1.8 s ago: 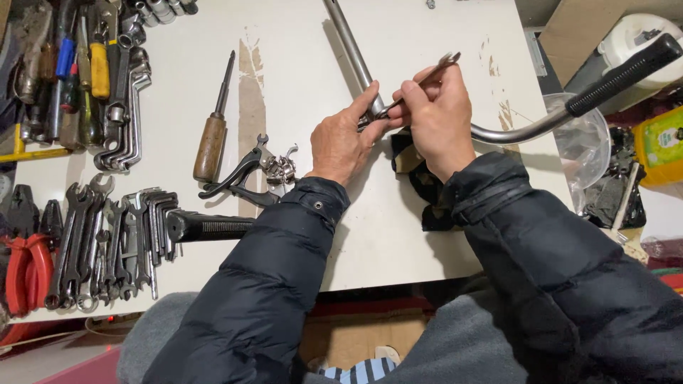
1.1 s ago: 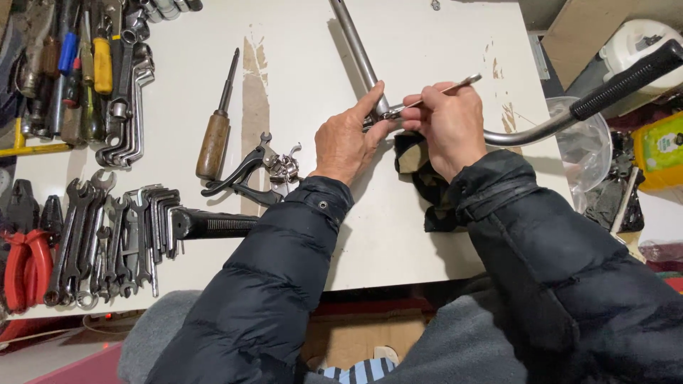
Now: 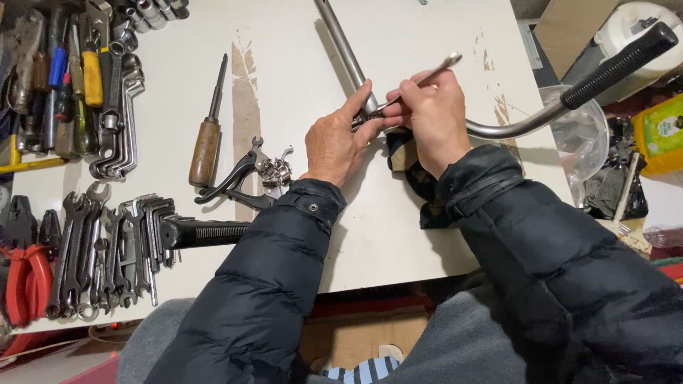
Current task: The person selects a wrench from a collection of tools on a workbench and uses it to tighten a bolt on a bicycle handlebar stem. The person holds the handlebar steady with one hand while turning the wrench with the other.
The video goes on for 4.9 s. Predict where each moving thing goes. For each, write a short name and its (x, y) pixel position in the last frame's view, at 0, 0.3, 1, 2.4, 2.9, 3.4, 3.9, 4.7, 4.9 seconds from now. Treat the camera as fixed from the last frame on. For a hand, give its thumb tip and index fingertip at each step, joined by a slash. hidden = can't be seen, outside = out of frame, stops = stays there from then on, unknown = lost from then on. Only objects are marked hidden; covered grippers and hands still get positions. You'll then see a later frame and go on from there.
silver combination wrench: (416, 85) (396, 81) (418, 97) (418, 90) (369, 98) (422, 88) (417, 101) (416, 77) (424, 91)
left hand: (384, 120)/(368, 84) (375, 124)/(369, 84) (382, 123)/(368, 83) (380, 121)/(366, 80) (368, 129)/(366, 82) (379, 123)/(365, 83) stops
right hand: (405, 83)/(412, 80) (385, 83)/(378, 84) (412, 88)/(408, 95) (409, 81)/(417, 85) (363, 105)/(372, 102) (413, 83)/(424, 82) (412, 97)/(406, 101) (396, 78)/(407, 70) (415, 88)/(417, 88)

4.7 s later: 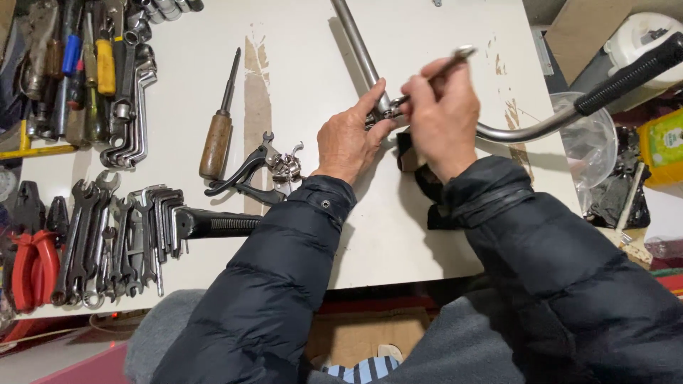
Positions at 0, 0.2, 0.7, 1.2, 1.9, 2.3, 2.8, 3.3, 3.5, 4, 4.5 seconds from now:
silver combination wrench: (432, 79) (438, 93) (430, 101) (381, 105) (434, 94) (430, 93) (414, 84) (432, 98) (431, 102) (400, 100) (436, 88)
right hand: (413, 78)/(423, 71) (429, 90)/(430, 90) (426, 97)/(421, 99) (387, 117)/(384, 107) (428, 81)/(429, 86) (417, 81)/(420, 85) (397, 79)/(397, 88) (434, 83)/(425, 90) (437, 90)/(428, 97) (388, 98)/(395, 97) (439, 73)/(439, 73)

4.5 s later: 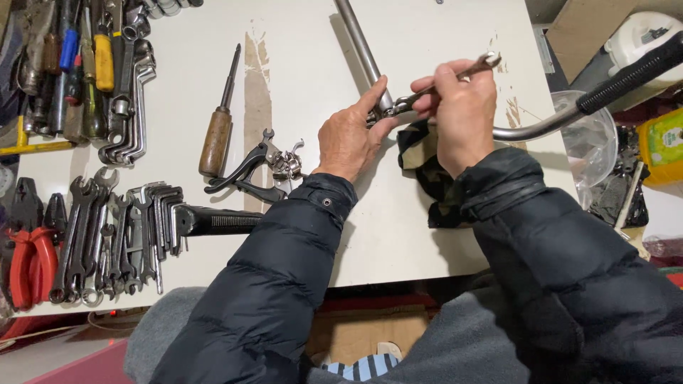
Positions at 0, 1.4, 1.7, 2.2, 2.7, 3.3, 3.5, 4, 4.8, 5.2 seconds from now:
silver combination wrench: (441, 84) (421, 82) (436, 90) (433, 90) (377, 108) (433, 91) (433, 92) (414, 88) (435, 90) (432, 98)
left hand: (397, 121)/(384, 79) (396, 119)/(385, 81) (398, 121)/(384, 80) (397, 122)/(383, 80) (382, 122)/(382, 79) (397, 122)/(383, 80) (398, 121)/(383, 80) (387, 123)/(383, 80) (398, 120)/(384, 79) (398, 121)/(384, 80)
right hand: (444, 69)/(444, 69) (414, 71)/(410, 74) (444, 72)/(440, 76) (439, 73)/(433, 79) (369, 112)/(364, 114) (441, 71)/(432, 81) (442, 71)/(431, 83) (407, 78)/(403, 90) (441, 71)/(434, 79) (442, 83)/(429, 93)

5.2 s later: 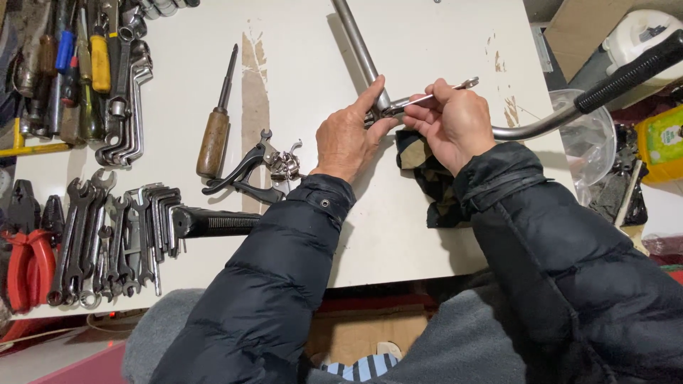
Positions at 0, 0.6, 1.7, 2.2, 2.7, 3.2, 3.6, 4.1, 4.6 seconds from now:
silver combination wrench: (430, 97) (378, 103) (415, 85) (428, 83) (432, 97) (432, 90) (403, 88) (433, 93) (429, 93)
left hand: (397, 121)/(382, 79) (378, 124)/(385, 86) (386, 123)/(382, 79) (390, 123)/(380, 78) (394, 123)/(381, 76) (399, 121)/(382, 79) (382, 124)/(382, 79) (394, 123)/(381, 77) (395, 123)/(381, 78)
right hand: (440, 82)/(427, 93) (372, 107)/(367, 105) (405, 77)/(403, 84) (428, 66)/(426, 68) (438, 84)/(431, 90) (436, 78)/(432, 80) (393, 89)/(396, 88) (434, 82)/(429, 85) (428, 84)/(423, 87)

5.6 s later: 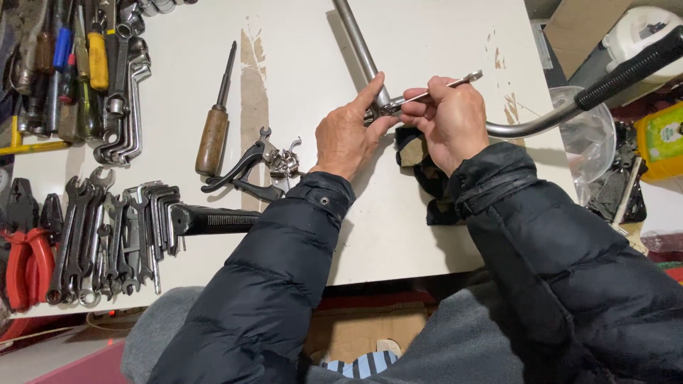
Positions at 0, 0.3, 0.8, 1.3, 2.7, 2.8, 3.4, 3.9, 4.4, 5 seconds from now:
silver combination wrench: (431, 93) (422, 84) (423, 79) (429, 96) (431, 80) (435, 84) (428, 84) (405, 84) (432, 91) (431, 99)
left hand: (396, 119)/(381, 76) (391, 118)/(382, 78) (395, 120)/(382, 76) (396, 119)/(382, 77) (395, 121)/(381, 76) (396, 120)/(382, 77) (394, 120)/(382, 77) (379, 124)/(382, 77) (397, 119)/(381, 77) (396, 120)/(381, 77)
right hand: (434, 82)/(431, 85) (414, 75)/(412, 76) (416, 67)/(413, 67) (432, 85)/(426, 91) (433, 62)/(428, 62) (440, 68)/(438, 72) (423, 73)/(422, 76) (391, 81)/(391, 78) (436, 83)/(432, 82) (434, 91)/(421, 96)

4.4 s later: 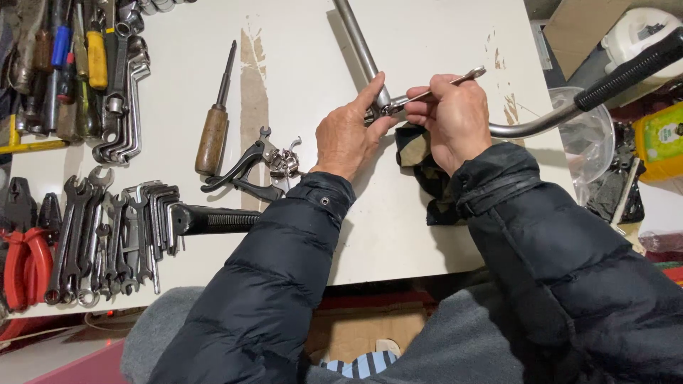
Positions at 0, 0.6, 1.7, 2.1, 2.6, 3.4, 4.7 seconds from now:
silver combination wrench: (433, 91) (432, 99) (433, 85) (431, 97) (430, 101) (408, 84) (430, 91)
left hand: (397, 119)/(381, 77) (397, 119)/(382, 76) (398, 120)/(383, 77) (397, 119)/(381, 76) (396, 119)/(382, 76) (382, 123)/(383, 75) (394, 121)/(383, 77)
right hand: (437, 82)/(433, 82) (435, 90)/(422, 96) (433, 71)/(430, 73) (433, 92)/(421, 93) (433, 95)/(421, 98) (400, 85)/(398, 86) (425, 83)/(426, 86)

